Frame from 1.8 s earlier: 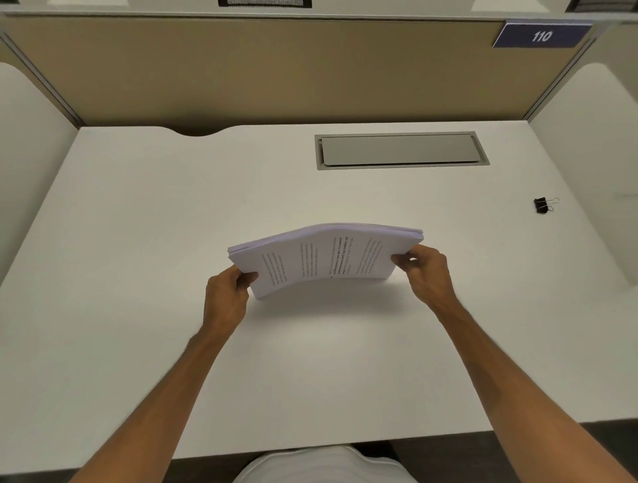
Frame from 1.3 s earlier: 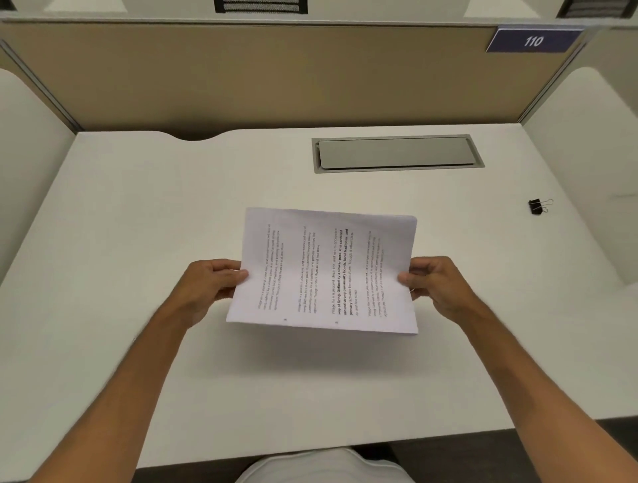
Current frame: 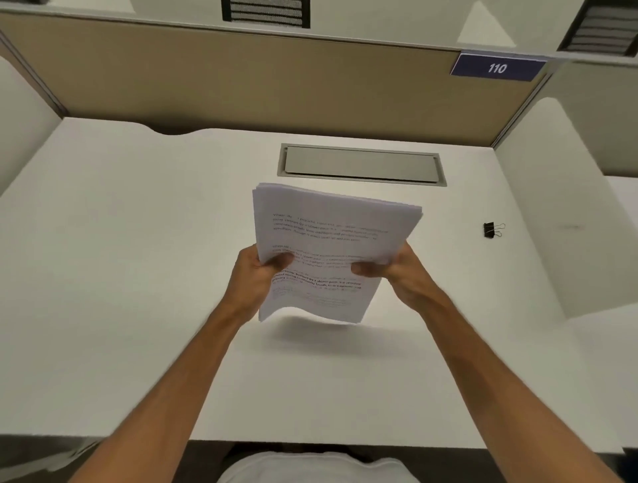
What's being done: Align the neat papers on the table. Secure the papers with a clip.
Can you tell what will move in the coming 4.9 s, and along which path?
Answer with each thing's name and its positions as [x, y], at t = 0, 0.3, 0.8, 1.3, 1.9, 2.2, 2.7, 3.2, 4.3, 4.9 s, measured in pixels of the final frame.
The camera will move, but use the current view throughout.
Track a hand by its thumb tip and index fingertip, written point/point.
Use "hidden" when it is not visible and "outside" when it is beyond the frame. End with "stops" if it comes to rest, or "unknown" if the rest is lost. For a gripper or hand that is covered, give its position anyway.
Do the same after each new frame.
stack of printed white papers: [327, 255] [327, 248] [322, 246] [324, 248] [322, 249] [324, 268] [345, 305] [376, 308] stops
black binder clip: [489, 230] [489, 230] [489, 230] [489, 230] [489, 230] [489, 230] [489, 230] [489, 230] [493, 230] [442, 222]
left hand: [293, 255]/[299, 240] [295, 249]/[298, 239] [292, 251]/[291, 239] [290, 253]/[290, 241] [290, 252]/[290, 240] [267, 228]/[273, 224] [294, 224]/[295, 221] [334, 241]/[331, 236] [336, 244]/[331, 239] [339, 244]/[334, 240]
right hand: [352, 268]/[356, 228] [355, 254]/[354, 235] [346, 255]/[348, 235] [371, 256]/[369, 235] [373, 255]/[369, 236] [380, 263]/[373, 252] [401, 297]/[394, 289] [422, 300]/[422, 301] [505, 227]/[505, 230] [455, 225]/[455, 217]

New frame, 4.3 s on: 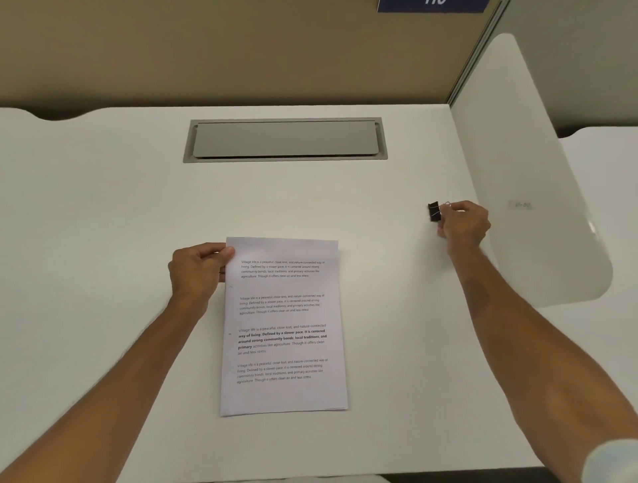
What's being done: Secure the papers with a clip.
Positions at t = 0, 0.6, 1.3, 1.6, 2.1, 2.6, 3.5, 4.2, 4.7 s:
stack of printed white papers: [284, 321] [284, 321] [283, 323] [283, 323] [281, 324] [278, 326] [284, 310] [365, 265] [420, 229]
black binder clip: [435, 211] [367, 209] [266, 227] [260, 232] [249, 240] [246, 242] [228, 231] [312, 187] [374, 157]
left hand: [231, 250]/[225, 244] [233, 250]/[227, 245] [235, 251]/[232, 246] [236, 250]/[232, 246] [236, 250]/[236, 249] [236, 254]/[232, 251] [219, 246]/[218, 246] [307, 271]/[312, 265] [368, 230]/[368, 225]
right hand: [445, 208]/[445, 212] [375, 215]/[379, 204] [275, 229]/[270, 212] [266, 234]/[259, 217] [254, 238]/[246, 222] [248, 240]/[240, 224] [331, 315]/[324, 304] [411, 269]/[409, 270] [471, 233]/[462, 232]

